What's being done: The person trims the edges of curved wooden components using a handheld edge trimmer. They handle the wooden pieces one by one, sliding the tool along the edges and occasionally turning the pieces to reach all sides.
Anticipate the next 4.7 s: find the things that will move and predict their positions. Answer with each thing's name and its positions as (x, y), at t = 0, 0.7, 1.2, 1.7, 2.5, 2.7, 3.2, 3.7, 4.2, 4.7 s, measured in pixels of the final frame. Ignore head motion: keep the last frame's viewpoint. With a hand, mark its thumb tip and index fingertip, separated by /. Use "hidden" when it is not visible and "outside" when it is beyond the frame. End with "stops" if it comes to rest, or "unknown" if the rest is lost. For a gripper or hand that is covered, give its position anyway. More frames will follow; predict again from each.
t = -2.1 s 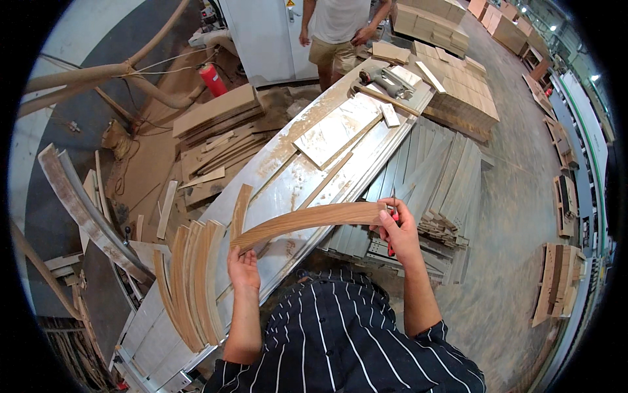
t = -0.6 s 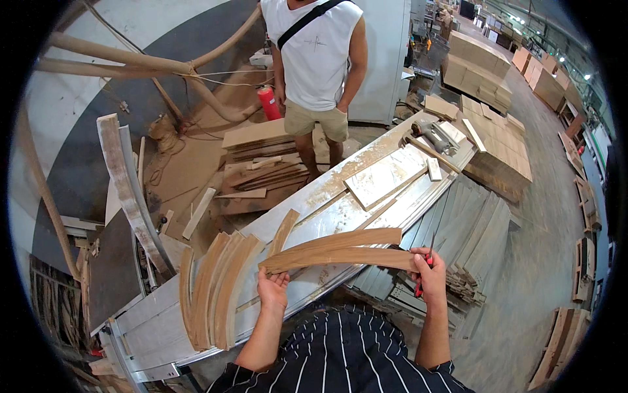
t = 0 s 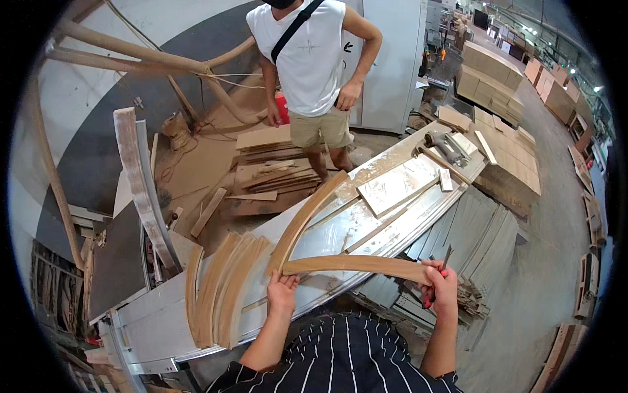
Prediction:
red and black handled trimming knife: (438, 277) (433, 287) (410, 286) (419, 266) (432, 295) (440, 293) (414, 264) (401, 274) (398, 272) (468, 300)
curved wooden piece: (302, 218) (287, 217) (281, 221) (265, 219) (255, 227) (254, 230) (262, 230) (259, 227) (265, 218) (291, 211)
curved wooden piece: (358, 263) (378, 243) (364, 234) (352, 235) stops
left hand: (269, 270)/(280, 267) (253, 273)/(267, 269) (253, 279)/(265, 275) (272, 279)/(277, 273) (298, 287)/(295, 278) (295, 286)/(292, 278) (295, 275)/(291, 267) (309, 289)/(304, 278) (317, 287)/(313, 277) (321, 291)/(320, 281)
right hand: (425, 265)/(420, 261) (443, 260)/(438, 256) (412, 267)/(411, 260) (419, 255)/(420, 245) (418, 304)/(415, 290) (426, 300)/(421, 286) (403, 255)/(394, 226) (393, 262)/(382, 256) (387, 260)/(379, 254) (476, 311)/(474, 316)

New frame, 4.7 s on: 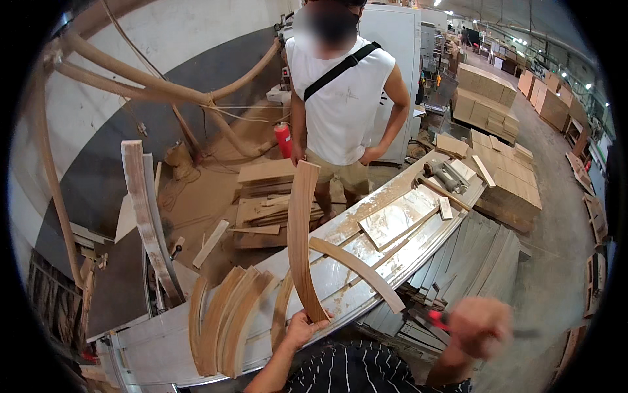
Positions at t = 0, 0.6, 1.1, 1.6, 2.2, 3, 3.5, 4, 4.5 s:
red and black handled trimming knife: (471, 326) (437, 315) (449, 302) (445, 296) (437, 299) (430, 292) (432, 292) (426, 290) (421, 289)
curved wooden piece: (299, 246) (320, 247) (279, 258) (271, 259) (270, 253) (297, 230) (228, 263) (292, 234) (300, 229)
left hand: (328, 323)/(327, 314) (334, 327)/(333, 317) (337, 320)/(336, 314) (331, 316)/(331, 310) (323, 314)/(320, 307) (333, 310)/(328, 296) (316, 300)/(312, 292) (337, 308)/(333, 297) (339, 306)/(336, 294)
right hand: (479, 335)/(477, 340) (417, 317)/(410, 314) (433, 304)/(427, 301) (425, 293)/(421, 290) (423, 290)/(418, 287) (412, 286)/(409, 283) (411, 284)/(406, 280) (408, 285)/(403, 281) (403, 284)/(398, 279)

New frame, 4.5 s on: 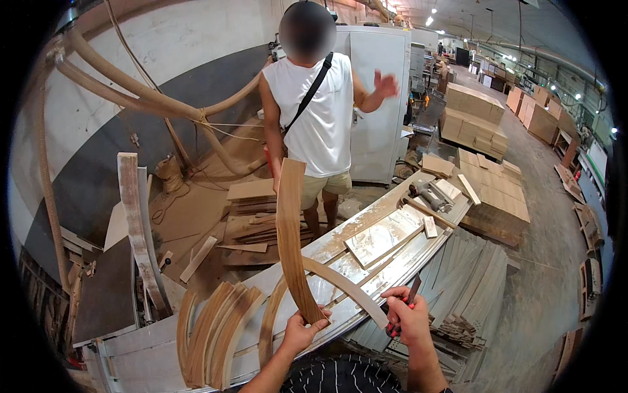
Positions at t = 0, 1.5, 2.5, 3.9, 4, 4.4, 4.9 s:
red and black handled trimming knife: (406, 305) (398, 312) (346, 336) (400, 310) (391, 314) (383, 323) (410, 304)
curved wooden piece: (289, 246) (286, 288) (298, 286) (349, 308) (337, 324) (342, 332) (356, 307)
left hand: (326, 321)/(323, 309) (305, 312)/(300, 304) (314, 317)/(313, 311) (308, 337)/(304, 331) (310, 341)/(306, 335) (307, 344)/(307, 342) (263, 344)/(256, 339)
right hand: (389, 299)/(384, 295) (378, 310)/(375, 306) (340, 338)/(336, 327) (389, 319)/(391, 293) (386, 326)/(385, 296) (378, 329)/(375, 312) (401, 312)/(406, 295)

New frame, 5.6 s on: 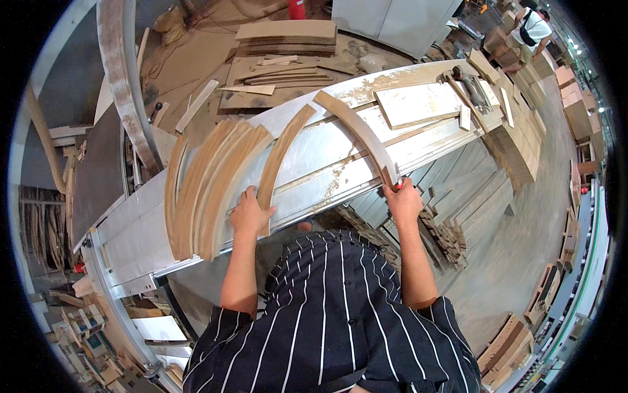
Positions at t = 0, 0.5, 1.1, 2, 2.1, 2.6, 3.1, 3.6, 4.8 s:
red and black handled trimming knife: (398, 183) (386, 181) (417, 159) (420, 157) (406, 162) (378, 158) (384, 166) (370, 208) (380, 202)
curved wooden piece: (363, 136) (357, 143) (392, 115) (390, 108) (380, 115) (355, 121) (354, 124) (359, 137) (343, 143)
curved wooden piece: (369, 130) (359, 126) (403, 107) (397, 103) (401, 111) stops
curved wooden piece: (275, 159) (281, 157) (290, 154) (292, 160) (293, 159) (298, 154) (299, 157) (300, 157) (310, 153)
left hand: (273, 209)/(252, 190) (283, 205)/(264, 190) (298, 197)/(276, 185) (302, 201)/(280, 189) (307, 199)/(284, 188) (312, 196)/(290, 181) (312, 204)/(293, 186) (315, 211)/(316, 180) (339, 144)/(335, 140)
right hand: (386, 187)/(401, 188) (378, 185)/(393, 182) (408, 163)/(419, 165) (406, 160)/(420, 161) (393, 165)/(407, 168) (368, 160)/(385, 156) (374, 169)/(382, 163) (366, 216)/(369, 208) (369, 206)/(379, 198)

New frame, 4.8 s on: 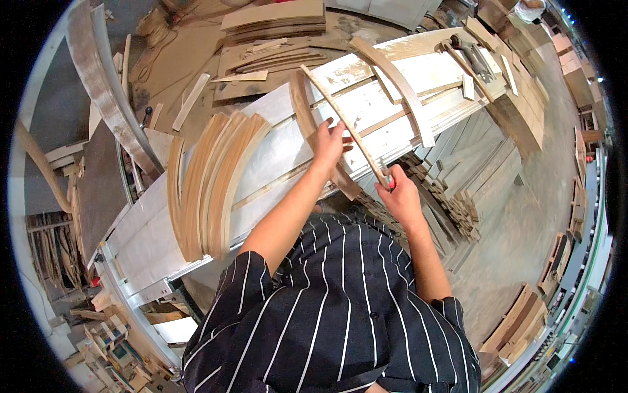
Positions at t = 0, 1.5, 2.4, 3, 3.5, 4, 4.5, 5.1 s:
red and black handled trimming knife: (390, 181) (368, 187) (403, 203) (405, 194) (409, 194) (407, 195) (410, 197) (411, 191)
curved wooden piece: (345, 123) (329, 136) (359, 147) (358, 146) (361, 146) (356, 141) (327, 126) (342, 135)
curved wooden piece: (312, 136) (322, 143) (347, 144) (345, 143) (349, 144) (343, 138) (322, 131) (337, 138)
left hand: (341, 124)/(337, 120) (315, 106)/(297, 101) (289, 91)/(316, 54) (277, 91)/(307, 56) (278, 86)/(311, 58) (270, 76)/(304, 52) (251, 48)/(275, 38) (274, 58)/(293, 63)
right hand: (378, 186)/(388, 177) (364, 197)/(370, 183) (392, 203)/(400, 183) (397, 195)/(405, 173) (398, 196)/(409, 174) (397, 196)/(407, 173) (390, 202)/(402, 177) (388, 202)/(397, 181)

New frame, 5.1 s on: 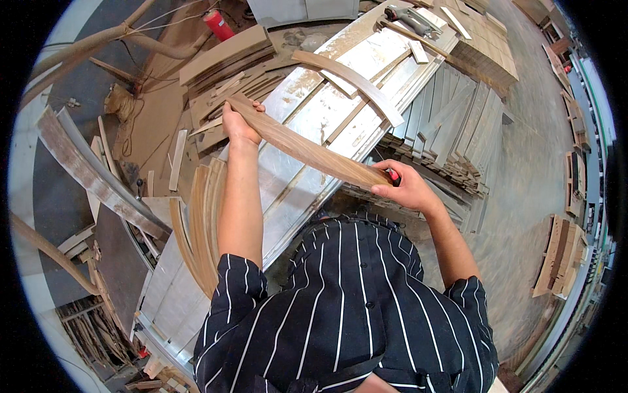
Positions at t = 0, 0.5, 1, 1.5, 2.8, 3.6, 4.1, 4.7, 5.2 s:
red and black handled trimming knife: (391, 174) (394, 177) (394, 178) (400, 187) (414, 177) (418, 177) (414, 178) (416, 186) (414, 184)
curved wooden piece: (308, 147) (307, 150) (306, 148) (304, 148) (332, 146) (336, 148) (334, 150) (306, 154) (311, 155)
curved wooden piece: (305, 152) (304, 155) (303, 153) (301, 153) (323, 150) (327, 155) (326, 158) (302, 161) (306, 167)
left hand: (227, 101)/(244, 99) (225, 104)/(242, 101) (224, 107)/(242, 104) (220, 110)/(238, 103) (211, 121)/(233, 89) (226, 122)/(226, 90) (233, 122)/(221, 91) (211, 106)/(225, 102) (216, 108)/(229, 105)
right hand: (372, 193)/(375, 169) (374, 197)/(376, 172) (372, 189)/(374, 166) (385, 171)/(379, 175) (399, 181)/(404, 158) (403, 180)/(407, 158) (402, 181)/(405, 158) (398, 180)/(395, 173) (390, 186)/(393, 185)

